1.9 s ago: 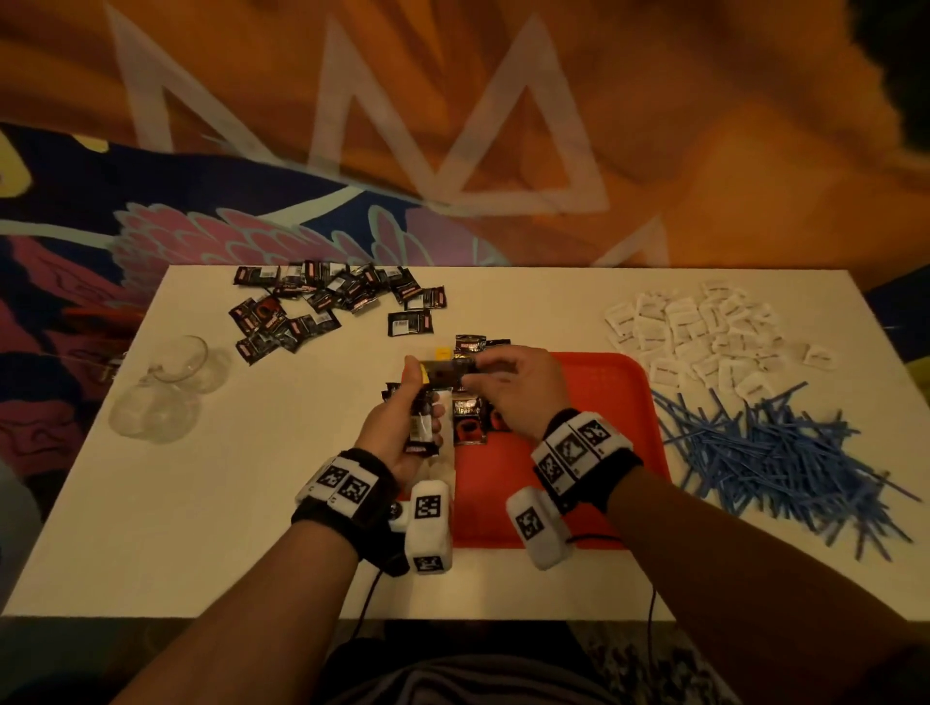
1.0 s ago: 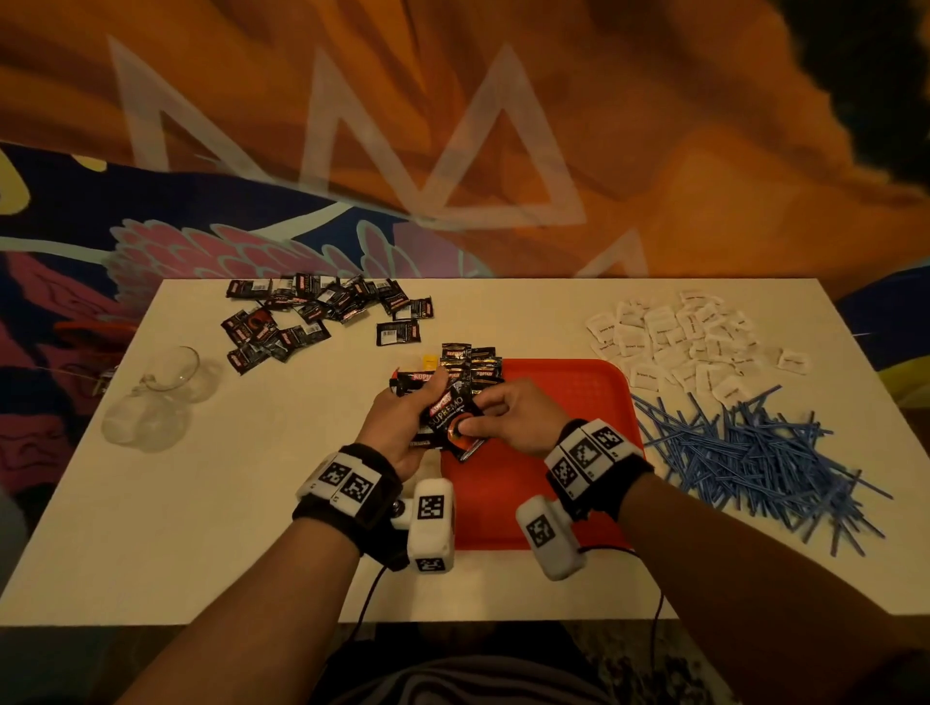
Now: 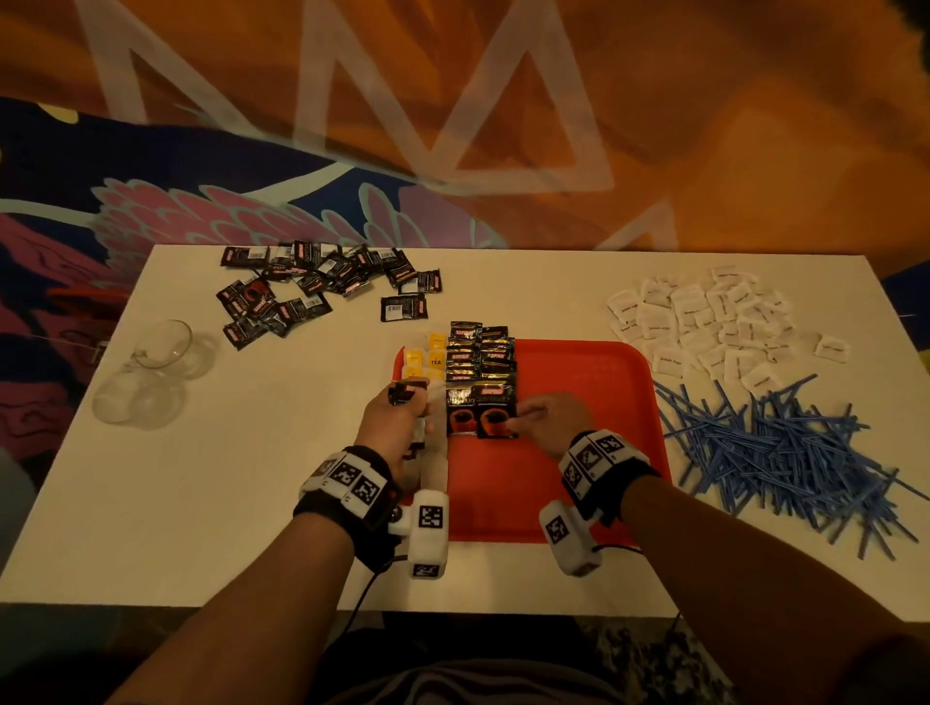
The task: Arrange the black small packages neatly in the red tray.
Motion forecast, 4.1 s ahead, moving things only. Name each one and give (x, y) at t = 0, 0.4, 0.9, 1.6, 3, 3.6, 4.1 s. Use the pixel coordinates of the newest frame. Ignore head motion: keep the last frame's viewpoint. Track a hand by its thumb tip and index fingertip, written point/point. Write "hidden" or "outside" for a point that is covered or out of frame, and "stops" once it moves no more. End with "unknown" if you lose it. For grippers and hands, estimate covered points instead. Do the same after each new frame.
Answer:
black coffee sachet: hidden hidden hidden (428, 412) (447, 406) (447, 414) (481, 430)
small stack of black sachets: (410, 406) (381, 422) (377, 423) (406, 412) hidden hidden hidden
left hand: (425, 389)/(431, 384) (392, 412)/(402, 401) (386, 406)/(397, 400) (428, 402)/(426, 401) (439, 351)/(446, 385) (441, 392)/(443, 385) (382, 403)/(388, 408)
right hand: (505, 418)/(512, 410) (508, 419)/(520, 416) (502, 418)/(513, 410) (488, 397)/(492, 396) (462, 412)/(457, 403) (460, 423)/(456, 412) (494, 440)/(498, 430)

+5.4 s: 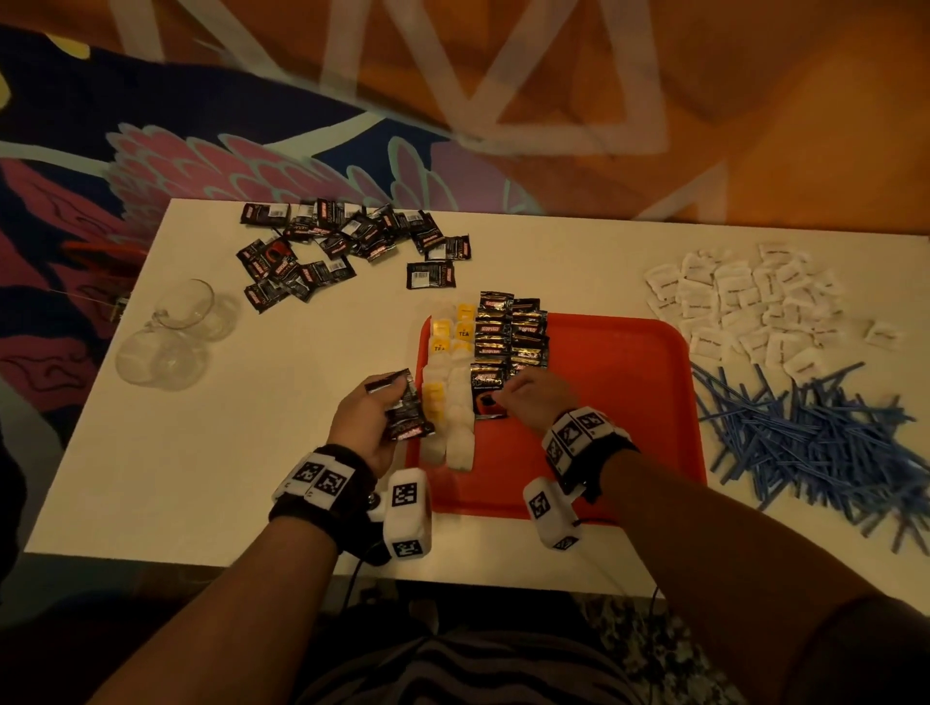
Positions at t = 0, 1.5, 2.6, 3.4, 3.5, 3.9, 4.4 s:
black coffee sachet: (401, 407) (494, 408) (537, 400) (526, 396) stops
left hand: (404, 382)/(406, 379) (492, 373)/(504, 388) (485, 395)/(486, 389) (489, 395)/(492, 382) (488, 394)/(492, 381) (485, 393)/(488, 380) (452, 368)/(443, 348)
right hand: (490, 390)/(500, 392) (506, 415)/(502, 401) (539, 401)/(549, 392) (530, 391)/(546, 385) (531, 391)/(548, 384) (514, 388)/(527, 362) (516, 362)/(528, 331)

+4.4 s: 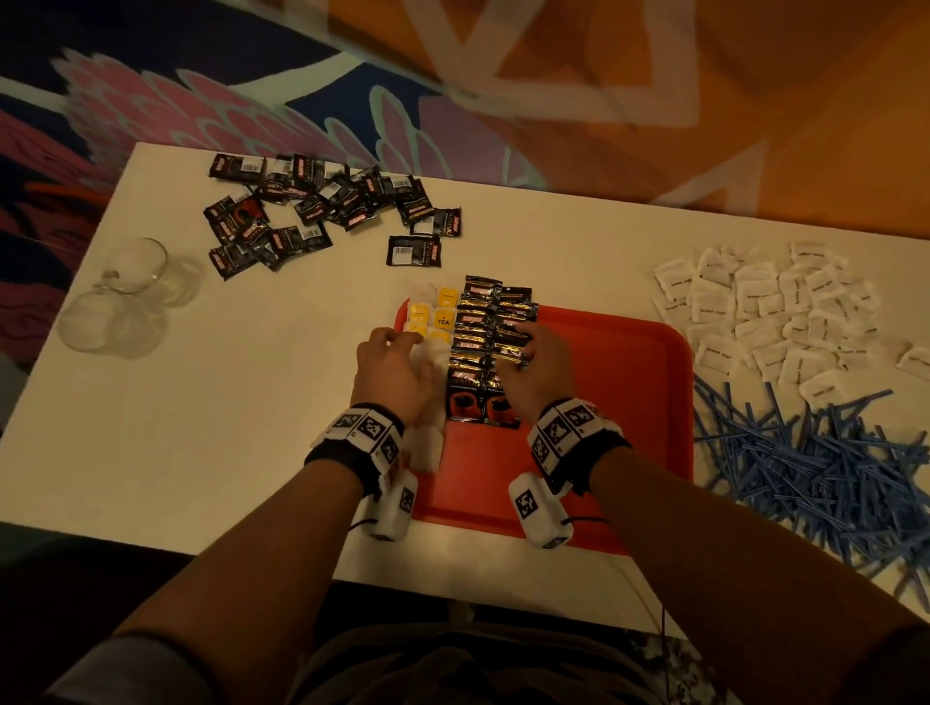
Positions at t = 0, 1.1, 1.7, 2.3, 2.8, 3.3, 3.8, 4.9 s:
bunch of black sachets: (257, 237) (272, 306) (269, 360) (275, 362) (267, 350) (257, 316) (355, 368) (520, 469)
left hand: (423, 362)/(417, 337) (302, 321)/(291, 291) (283, 379)/(261, 334) (289, 371)/(253, 358) (281, 350)/(283, 353) (269, 314)/(299, 306) (390, 342)/(419, 318) (525, 402)/(569, 357)
right hand: (494, 362)/(513, 327) (327, 345)/(334, 332) (306, 382)/(321, 366) (306, 367)/(325, 358) (306, 324)/(317, 342) (278, 311)/(272, 299) (357, 428)/(333, 307) (459, 520)/(465, 377)

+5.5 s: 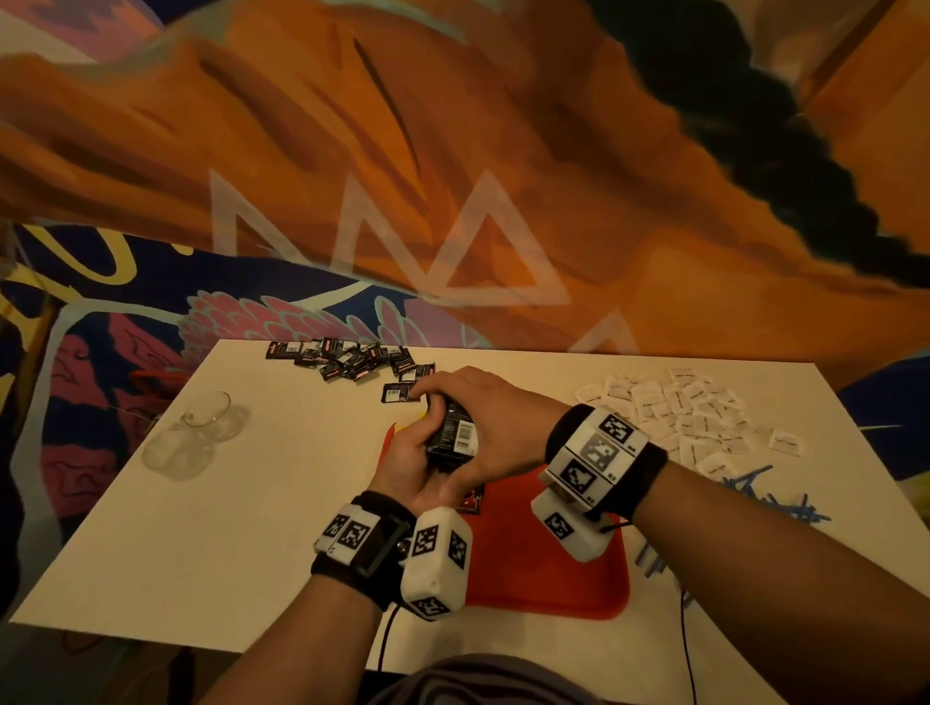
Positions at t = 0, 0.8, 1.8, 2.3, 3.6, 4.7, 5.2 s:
bunch of black sachets: (452, 435) (450, 435) (376, 402) (372, 389) (317, 498) (367, 467) (353, 439)
black coffee sachet: hidden hidden (398, 389) (402, 416) (435, 498) hidden (414, 486)
black coffee sachet: hidden hidden hidden hidden hidden (383, 458) (392, 434)
left hand: (443, 389)/(477, 392) (443, 402)/(475, 402) (396, 407)/(401, 393) (394, 391)/(388, 377) (335, 478)/(334, 470) (390, 458)/(396, 448) (380, 438)/(372, 425)
right hand: (444, 487)/(415, 393) (438, 484)/(428, 415) (383, 414)/(410, 412) (386, 433)/(389, 417) (446, 507)/(452, 510) (384, 464)/(392, 459) (410, 442)/(413, 442)

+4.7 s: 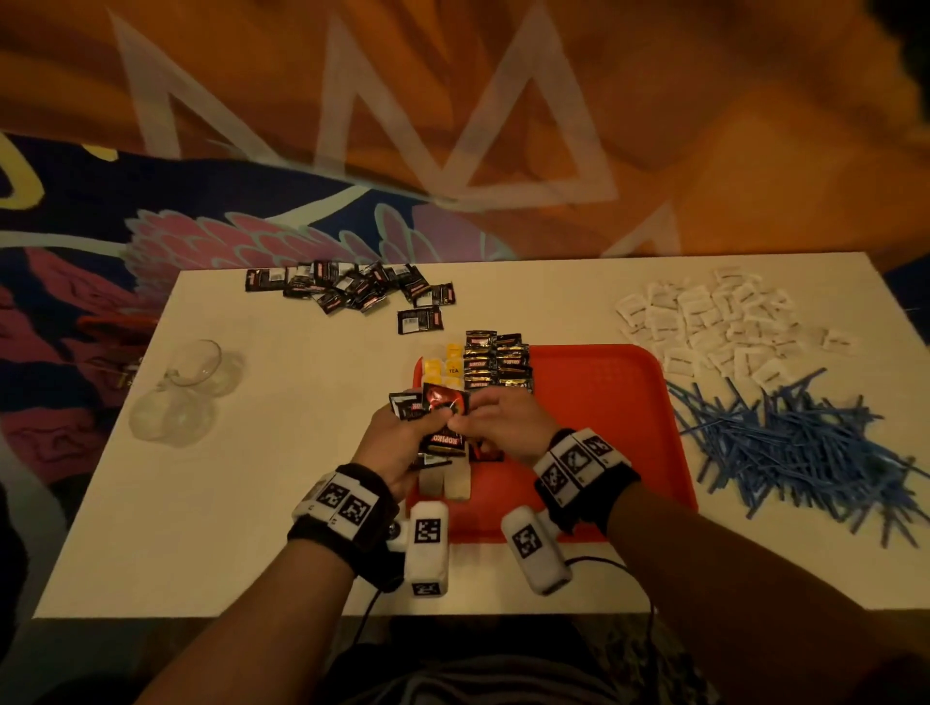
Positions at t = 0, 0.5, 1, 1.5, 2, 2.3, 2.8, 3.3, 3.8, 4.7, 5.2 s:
bunch of black sachets: (423, 426) (406, 399) (439, 400) (437, 394) (458, 417) (480, 445) (472, 439) (464, 432) (455, 425) (435, 392) (436, 412)
black coffee sachet: (446, 417) (458, 390) (473, 402) (472, 395) (496, 435) (534, 444) (517, 436) (518, 435) (519, 443) stops
black coffee sachet: hidden hidden hidden hidden hidden hidden hidden hidden (477, 433) (478, 395) (473, 406)
left hand: (449, 413)/(452, 399) (436, 392)/(428, 380) (469, 392)/(468, 402) (460, 371)/(463, 391) (478, 398)/(476, 419) (484, 451)/(490, 432) (478, 454)/(486, 422) (477, 445)/(484, 417) (471, 406)/(471, 397) (469, 374)/(467, 377) (446, 350)/(460, 392)
right hand: (447, 422)/(454, 414) (477, 395)/(480, 395) (474, 375)/(482, 393) (478, 389)/(486, 398) (506, 435)/(511, 430) (539, 440)/(552, 438) (524, 429)/(536, 427) (525, 428)/(539, 425) (491, 406)/(503, 405) (478, 405)/(488, 388) (486, 413)/(492, 403)

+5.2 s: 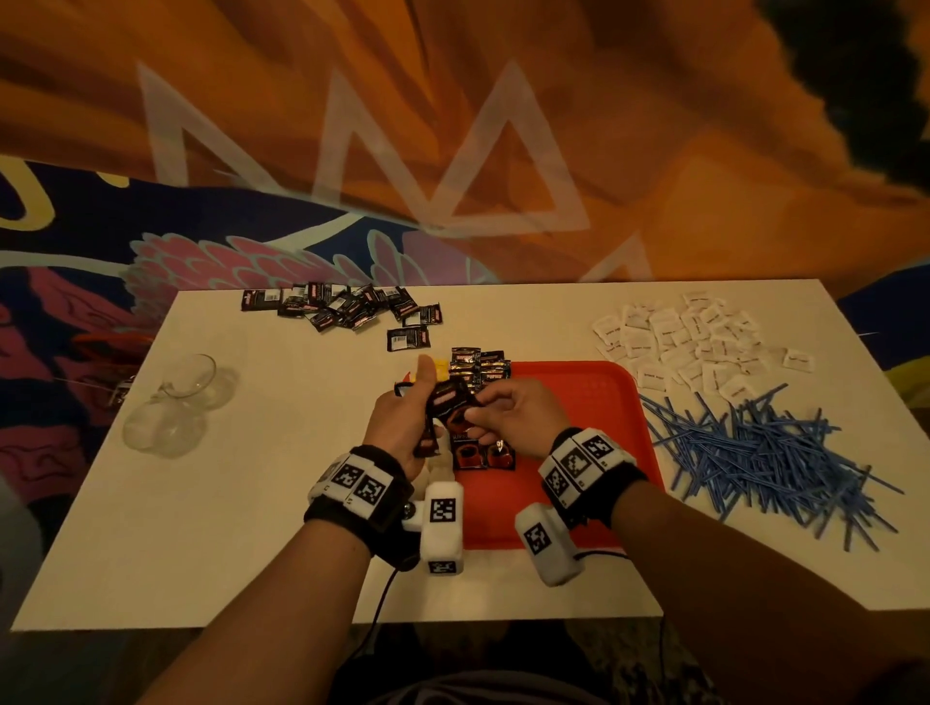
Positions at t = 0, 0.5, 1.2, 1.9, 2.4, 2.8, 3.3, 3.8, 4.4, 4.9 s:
bunch of black sachets: (420, 414) (407, 429) (373, 489) (386, 485) (404, 423) (414, 408) (430, 391) (449, 418) hidden hidden
black coffee sachet: (455, 408) (449, 440) (466, 452) stops
black coffee sachet: hidden hidden hidden hidden (438, 418) (458, 420) (463, 411) (482, 444) (499, 456) (500, 456)
left hand: (430, 357)/(443, 397) (429, 387)/(433, 421) (391, 454)/(396, 466) (390, 462)/(405, 459) (428, 390)/(430, 417) (445, 400)/(445, 406) (454, 390)/(458, 386) (473, 409)/(476, 410) (460, 466)/(467, 449) (459, 460)/(470, 444)
right hand: (467, 416)/(472, 406) (467, 445)/(469, 438) (473, 466)/(481, 460) (481, 456)/(488, 457) (438, 432)/(449, 429) (485, 414)/(463, 405) (471, 413)/(471, 401) (496, 449)/(500, 443) (504, 462)/(517, 452) (505, 463)/(519, 452)

